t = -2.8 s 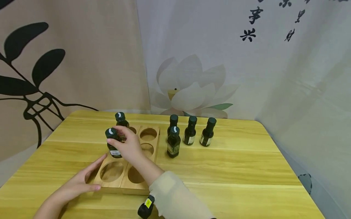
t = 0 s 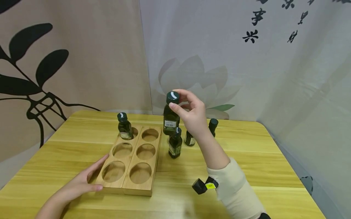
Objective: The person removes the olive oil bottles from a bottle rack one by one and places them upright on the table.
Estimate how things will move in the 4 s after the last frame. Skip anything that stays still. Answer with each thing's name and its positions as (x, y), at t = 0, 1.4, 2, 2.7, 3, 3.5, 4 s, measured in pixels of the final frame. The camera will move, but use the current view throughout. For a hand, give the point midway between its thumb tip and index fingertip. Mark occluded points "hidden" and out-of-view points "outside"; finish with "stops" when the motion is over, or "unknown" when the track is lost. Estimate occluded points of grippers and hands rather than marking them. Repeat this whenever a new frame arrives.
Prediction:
small green olive oil bottle: (172, 115) (199, 132) (194, 144) stops
right hand: (168, 99) (199, 118) (194, 131) (193, 133) (194, 128) (179, 122) (152, 117)

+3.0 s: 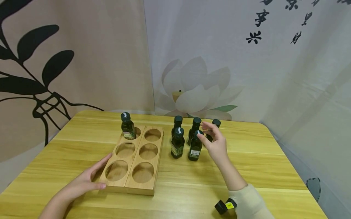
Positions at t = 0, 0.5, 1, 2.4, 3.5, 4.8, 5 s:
small green olive oil bottle: (128, 127) (128, 127) (128, 127) (128, 127) (128, 127) (152, 102) (163, 100)
right hand: (197, 128) (182, 122) (155, 117) (124, 115) (122, 115) (148, 84) (160, 82)

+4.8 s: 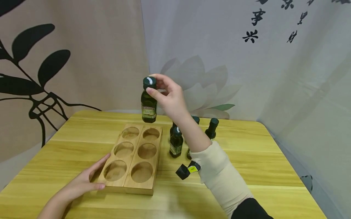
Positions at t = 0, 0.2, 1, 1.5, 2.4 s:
small green olive oil bottle: (149, 102) (160, 100) (213, 106) (225, 113) (216, 138)
right hand: (145, 84) (157, 81) (213, 88) (226, 97) (217, 125)

